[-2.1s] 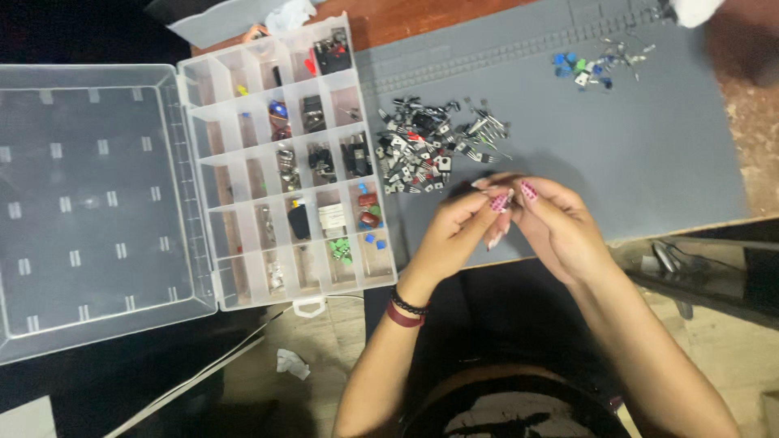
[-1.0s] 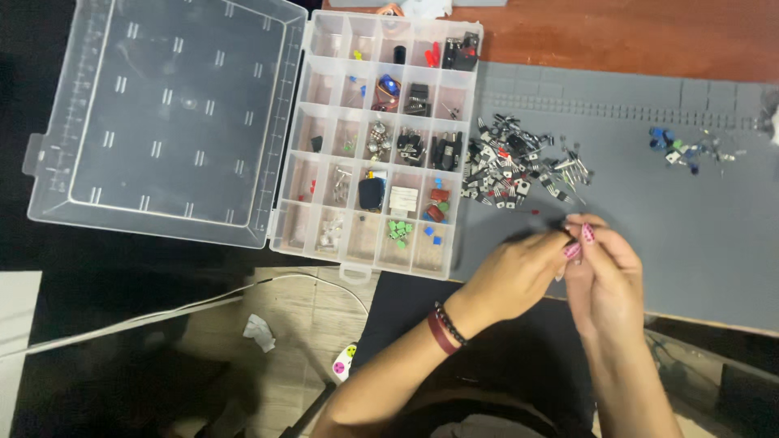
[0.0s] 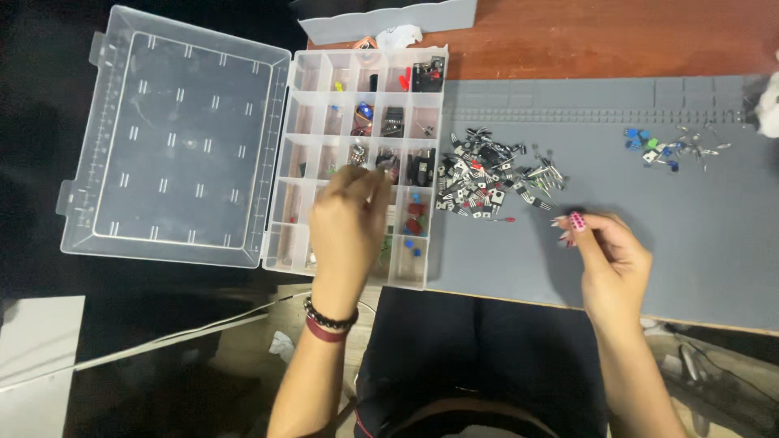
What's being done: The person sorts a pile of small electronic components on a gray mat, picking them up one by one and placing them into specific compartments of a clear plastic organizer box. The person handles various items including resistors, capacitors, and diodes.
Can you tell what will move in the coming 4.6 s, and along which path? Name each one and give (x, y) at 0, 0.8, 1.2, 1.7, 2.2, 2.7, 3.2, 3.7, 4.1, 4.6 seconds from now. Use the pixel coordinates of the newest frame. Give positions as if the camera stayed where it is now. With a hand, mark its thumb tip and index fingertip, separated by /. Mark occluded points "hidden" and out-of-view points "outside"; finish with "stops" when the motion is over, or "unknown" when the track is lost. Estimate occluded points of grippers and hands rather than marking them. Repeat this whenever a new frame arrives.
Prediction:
small black transistor: (455, 211) (369, 165) hidden hidden hidden hidden hidden hidden hidden hidden
black transistor with metal tab: (531, 198) (531, 198) (540, 196) (551, 194) (563, 191) (525, 226) (529, 232) (524, 235) (533, 240) (521, 236)
left hand: (385, 179)/(384, 178) (392, 158)/(387, 154) (531, 222)/(522, 238) (512, 211)/(516, 240) (506, 206)/(520, 222) (516, 220)/(521, 234) (525, 230)/(522, 238) (515, 226)/(512, 245) (530, 234)/(521, 255) (522, 218)/(513, 259)
right hand: (577, 222)/(569, 223) (568, 222)/(563, 227) (542, 211)/(565, 190) (541, 207)/(550, 204) (575, 191)/(577, 195) (544, 220)/(544, 217) (540, 219)/(535, 233) (563, 223)/(539, 244) (548, 230)/(542, 256) (543, 222)/(526, 239)

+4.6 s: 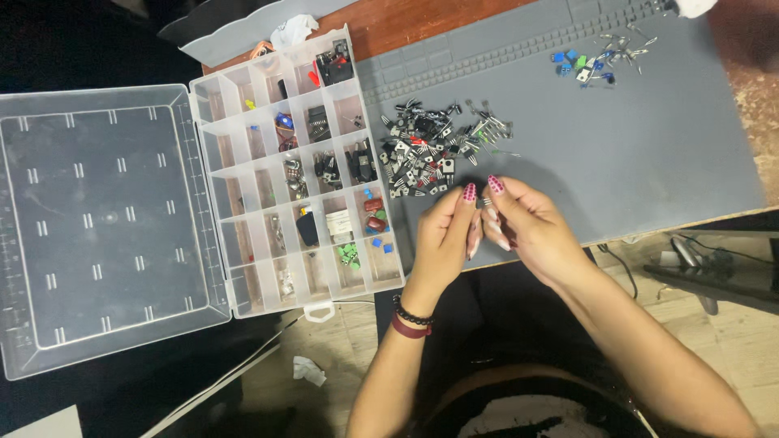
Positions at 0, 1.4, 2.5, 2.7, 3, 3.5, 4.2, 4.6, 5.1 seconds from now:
black transistor with metal tab: (480, 203) (489, 200) (497, 195) (493, 199) (495, 202) (490, 189) (486, 196) (481, 195) (462, 165)
left hand: (471, 188)/(475, 232) (475, 193)/(484, 196) (484, 203)/(485, 190) (486, 204)/(485, 189) (496, 209)/(492, 190) (477, 195)/(477, 179) (478, 200)/(464, 159) (472, 198)/(466, 168) (465, 204)/(472, 194)
right hand: (495, 183)/(484, 206) (503, 192)/(494, 209) (511, 187)/(499, 200) (512, 188)/(494, 194) (503, 191)/(486, 196) (513, 182)/(510, 185) (495, 196)/(492, 187) (492, 196)/(492, 187) (480, 167)/(481, 158)

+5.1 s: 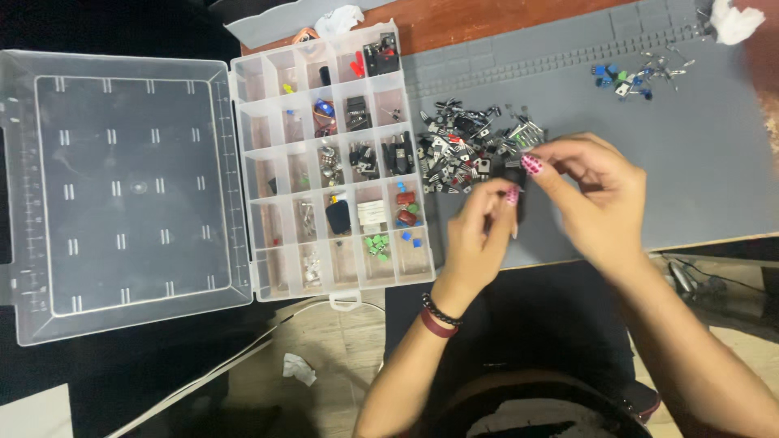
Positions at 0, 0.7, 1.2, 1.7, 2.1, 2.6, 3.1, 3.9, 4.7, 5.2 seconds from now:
black transistor with metal tab: (516, 161) (351, 172) hidden hidden hidden hidden hidden hidden hidden hidden
large black power transistor: hidden hidden hidden hidden (441, 147) (483, 160) (490, 143) (543, 178) (537, 188) (524, 191)
left hand: (509, 202)/(516, 193) (519, 221)/(517, 236) (523, 223)/(520, 232) (544, 247)/(548, 243) (547, 248)/(550, 246) (547, 245)/(555, 243) (538, 225)/(548, 219) (531, 192)/(537, 193) (525, 189)/(530, 218) (511, 190)/(518, 217)
right hand: (531, 166)/(533, 157) (365, 168)/(359, 169) (366, 128)/(357, 107) (449, 168)/(440, 137) (455, 179)/(447, 162) (466, 173)/(469, 157) (494, 145)/(497, 135) (548, 170)/(559, 165) (543, 172)/(545, 189) (536, 179)/(532, 191)

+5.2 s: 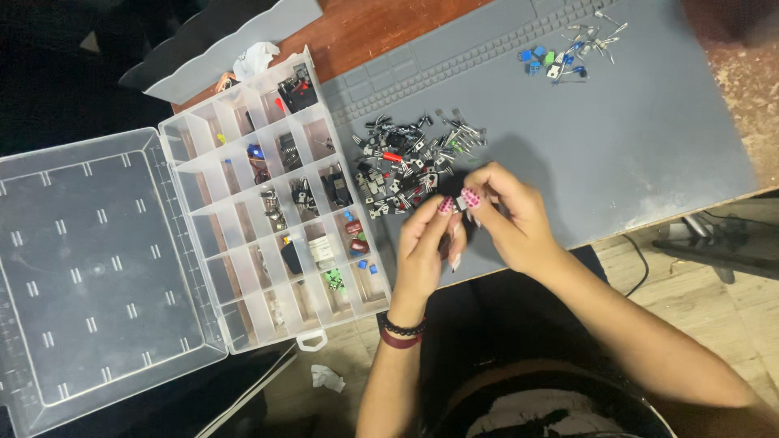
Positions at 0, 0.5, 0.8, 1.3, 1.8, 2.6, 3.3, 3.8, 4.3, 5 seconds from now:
large black power transistor: (460, 203) (463, 204) (463, 207) (483, 202) (475, 201) (460, 204) (461, 193) (348, 157) (288, 214) hidden
left hand: (446, 205)/(459, 231) (454, 205)/(462, 241) (454, 207)/(466, 234) (430, 206)/(431, 196) (472, 210)/(468, 191) (447, 202)/(451, 183) (446, 201)/(443, 193) (503, 257)/(504, 256) (492, 239)/(494, 238) (486, 248)/(495, 241)
right hand: (468, 190)/(469, 201) (469, 189)/(490, 231) (468, 190)/(478, 229) (491, 174)/(474, 204) (484, 178)/(467, 196) (472, 185)/(483, 231) (471, 185)/(466, 202) (358, 163)/(357, 156) (298, 213)/(302, 212) (309, 124)/(309, 111)

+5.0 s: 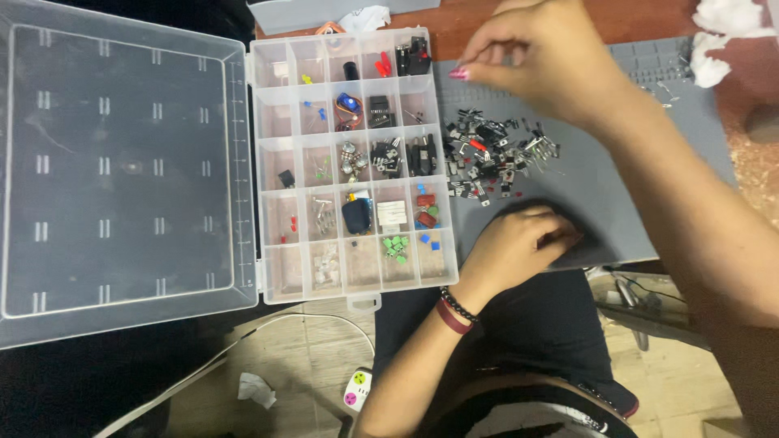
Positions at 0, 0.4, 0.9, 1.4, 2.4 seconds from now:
left hand: (570, 240)/(576, 237) (575, 238)/(572, 240) (578, 235)/(579, 236) (580, 231)/(576, 237) (540, 185)/(554, 177)
right hand: (458, 78)/(469, 65) (610, 86)/(616, 79) (604, 106)/(615, 94) (624, 95)/(620, 95) (558, 183)/(575, 174)

